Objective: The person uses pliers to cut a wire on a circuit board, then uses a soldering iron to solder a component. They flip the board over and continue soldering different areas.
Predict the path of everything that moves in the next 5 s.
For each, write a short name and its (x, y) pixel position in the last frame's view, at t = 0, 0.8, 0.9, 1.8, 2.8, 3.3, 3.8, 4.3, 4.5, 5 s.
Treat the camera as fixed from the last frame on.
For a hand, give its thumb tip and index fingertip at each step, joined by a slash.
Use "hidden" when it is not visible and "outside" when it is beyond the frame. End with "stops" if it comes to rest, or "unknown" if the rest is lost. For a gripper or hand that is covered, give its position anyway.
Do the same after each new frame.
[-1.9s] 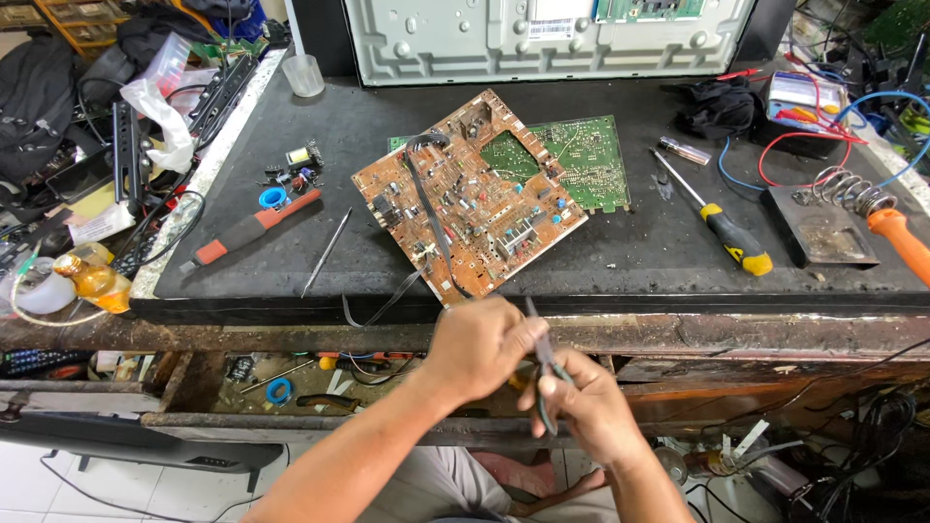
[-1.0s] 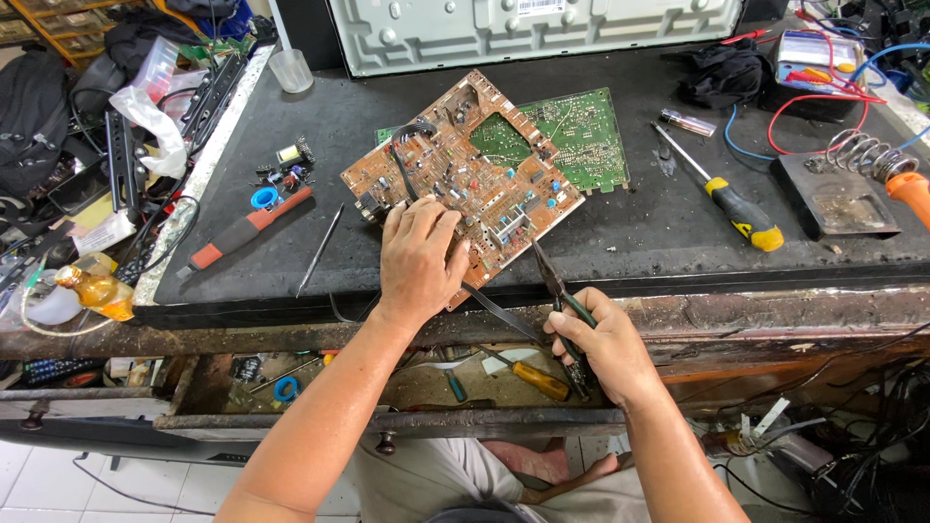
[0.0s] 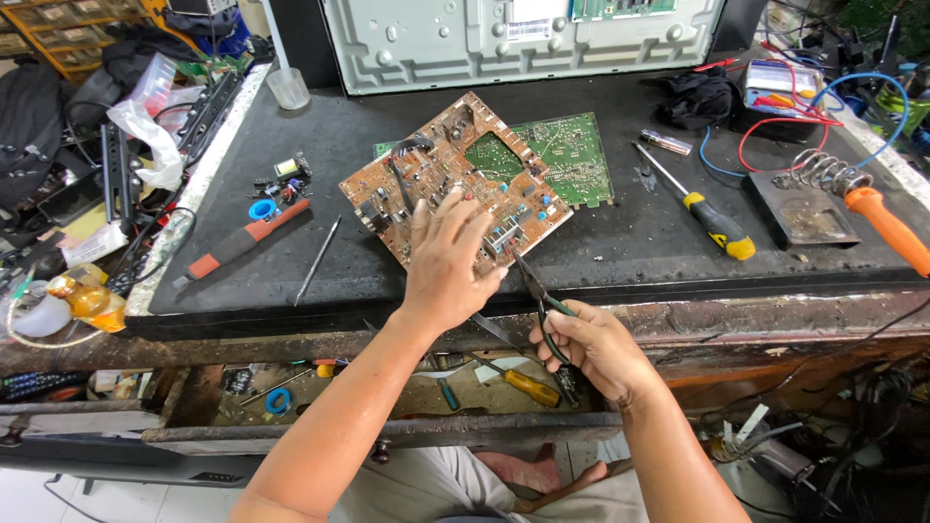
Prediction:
green-handled needle-nose pliers: (545, 304) (537, 295) (538, 295) (533, 296) (532, 295) (534, 302) (679, 229) (641, 226) stops
large brown and green circuit board: (456, 192) (459, 191) (461, 192) (460, 193) (454, 195) (451, 200) (454, 196) (431, 73) (449, 85) (483, 165)
left hand: (500, 265)/(493, 217) (502, 263)/(502, 231) (509, 273)/(502, 233) (527, 289)/(499, 232) (512, 286)/(497, 235) (502, 269)/(498, 237) (503, 256)/(519, 222) (394, 121)/(375, 73) (409, 105)/(366, 60) (468, 209)/(433, 199)
right hand: (548, 314)/(544, 329) (560, 304)/(542, 318) (563, 299)/(547, 315) (552, 303)/(549, 317) (560, 302)/(548, 319) (560, 315)/(543, 335) (668, 247)/(691, 254) (641, 249)/(638, 240) (599, 258)/(606, 245) (600, 248)/(619, 250)

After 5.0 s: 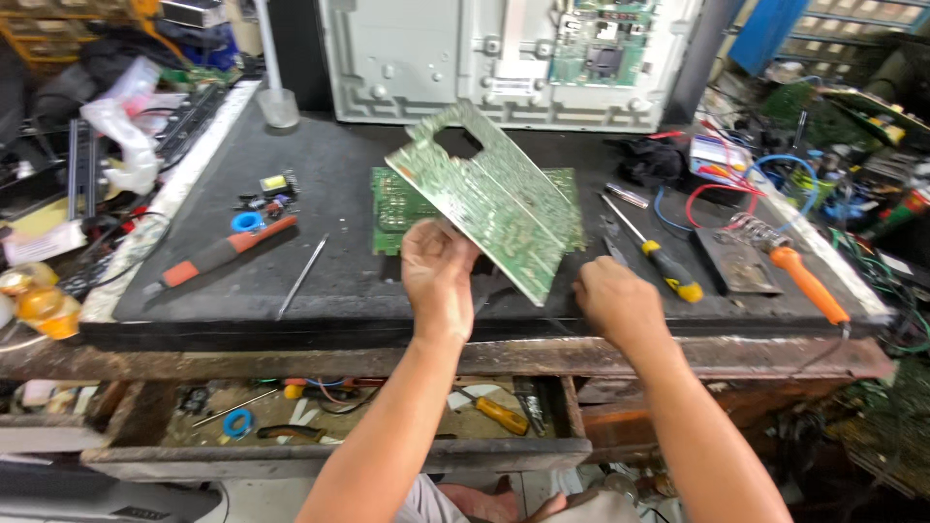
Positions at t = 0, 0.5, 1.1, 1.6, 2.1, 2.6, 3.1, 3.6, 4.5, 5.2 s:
large brown and green circuit board: (487, 200) (480, 245) stops
orange-handled soldering iron: (789, 263) (789, 263) (789, 263) (819, 290) (637, 341) (547, 350) (540, 340) (528, 345) (547, 344) (536, 347)
left hand: (467, 239)/(434, 227) (464, 311)/(450, 296) (465, 341)/(450, 319) (462, 321)/(457, 337) (453, 317)/(448, 344) (453, 316)/(449, 344) (452, 316)/(452, 340) (451, 318)/(447, 344) (453, 319)/(452, 341) (456, 319)/(456, 329)
right hand: (576, 285)/(592, 288) (615, 272)/(618, 264) (838, 308)/(800, 310) (828, 303)/(816, 290) (636, 349)/(646, 342) (551, 357)/(564, 350) (542, 344)/(555, 338) (526, 352)/(543, 344) (553, 349)/(561, 346) (534, 366)/(551, 350)

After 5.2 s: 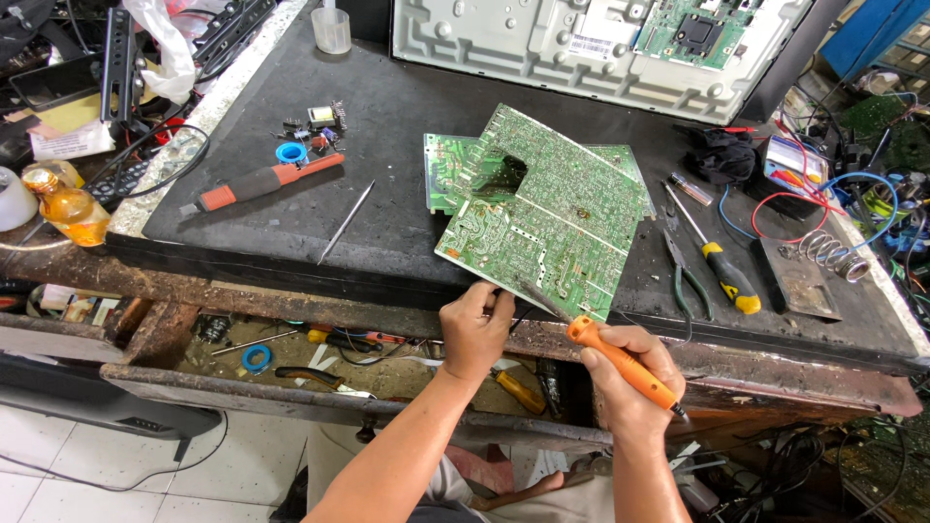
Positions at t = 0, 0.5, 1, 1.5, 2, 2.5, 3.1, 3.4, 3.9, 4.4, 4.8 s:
orange-handled soldering iron: (587, 333) (588, 329) (589, 323) (592, 318) (606, 322) (602, 324) (595, 323) stops
right hand: (588, 354)/(609, 340) (590, 351)/(600, 343) (590, 347)/(603, 335) (589, 338)/(607, 324) (613, 340)/(628, 322) (606, 344)/(625, 328) (592, 347)/(610, 329) stops

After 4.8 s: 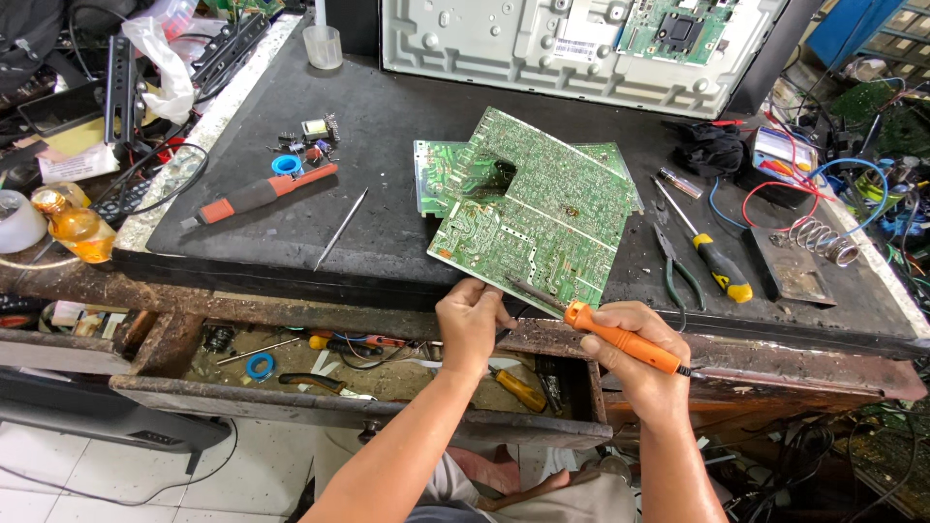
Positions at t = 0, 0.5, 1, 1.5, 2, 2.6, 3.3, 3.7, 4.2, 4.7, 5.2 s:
orange-handled soldering iron: (583, 317) (592, 321) (586, 318) (580, 323) (570, 329) (601, 307) (593, 313) (589, 313) (591, 310) (593, 312) (579, 319)
right hand: (579, 342)/(597, 322) (600, 330)/(610, 325) (598, 328)/(607, 320) (591, 339)/(597, 323) (571, 355)/(585, 329) (613, 319)/(620, 309) (604, 326)/(611, 315) (601, 324)/(606, 313) (600, 317)/(609, 304) (602, 323)/(612, 310) (585, 333)/(594, 315)

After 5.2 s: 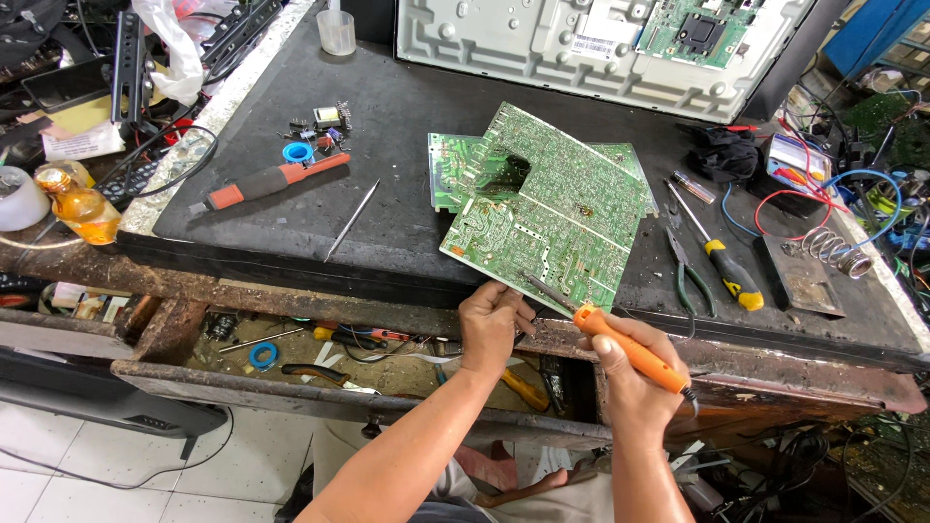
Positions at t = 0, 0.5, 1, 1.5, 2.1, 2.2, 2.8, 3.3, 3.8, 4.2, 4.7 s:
orange-handled soldering iron: (594, 323) (592, 323) (594, 320) (604, 325) (599, 315) (599, 315) (600, 315) (601, 317) (628, 267) (615, 264) (612, 264)
left hand: (519, 289)/(526, 305) (512, 289)/(521, 297) (510, 299)/(521, 296) (515, 290)/(521, 301) (513, 292)/(520, 297) (510, 292)/(519, 293) (510, 296)/(524, 303) (516, 295)/(527, 299) (514, 289)/(522, 291) stops
right hand: (601, 337)/(609, 319) (597, 333)/(603, 321) (598, 331)/(606, 319) (614, 337)/(617, 325) (608, 323)/(610, 316) (610, 322)/(612, 316) (612, 325)/(615, 317) (607, 324)/(620, 314) (649, 267)/(643, 256) (636, 264)/(631, 252) (632, 264)/(625, 251)

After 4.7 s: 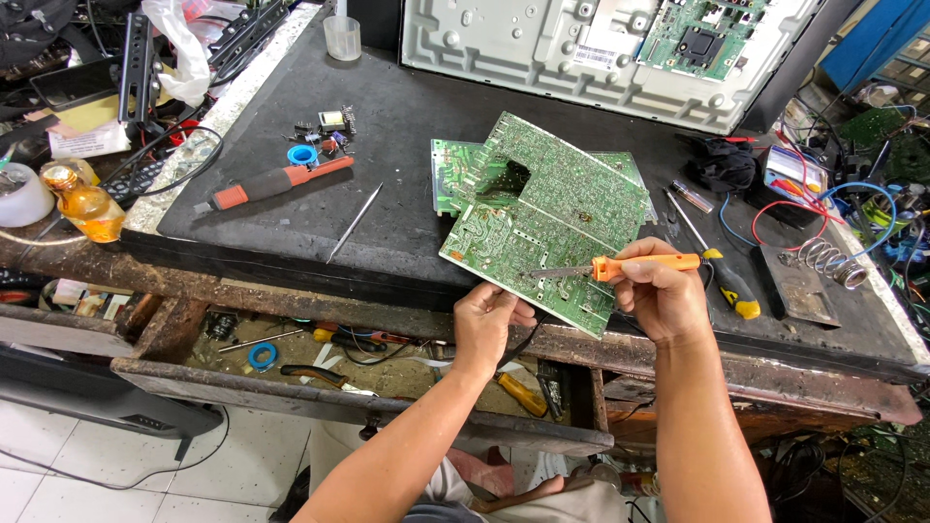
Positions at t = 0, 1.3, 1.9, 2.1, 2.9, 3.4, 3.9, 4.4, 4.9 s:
left hand: (512, 291)/(519, 291) (511, 301)/(519, 298) (514, 299)/(525, 304) (506, 296)/(515, 297) (512, 294)/(516, 288) (511, 291)/(518, 289) (510, 292)/(516, 290) (511, 297)/(524, 296) (508, 305)/(513, 310)
right hand: (630, 269)/(624, 257) (630, 283)/(628, 266) (632, 283)/(629, 266) (628, 278)/(627, 264) (633, 286)/(631, 271) (628, 290)/(626, 270) (627, 284)/(622, 263) stops

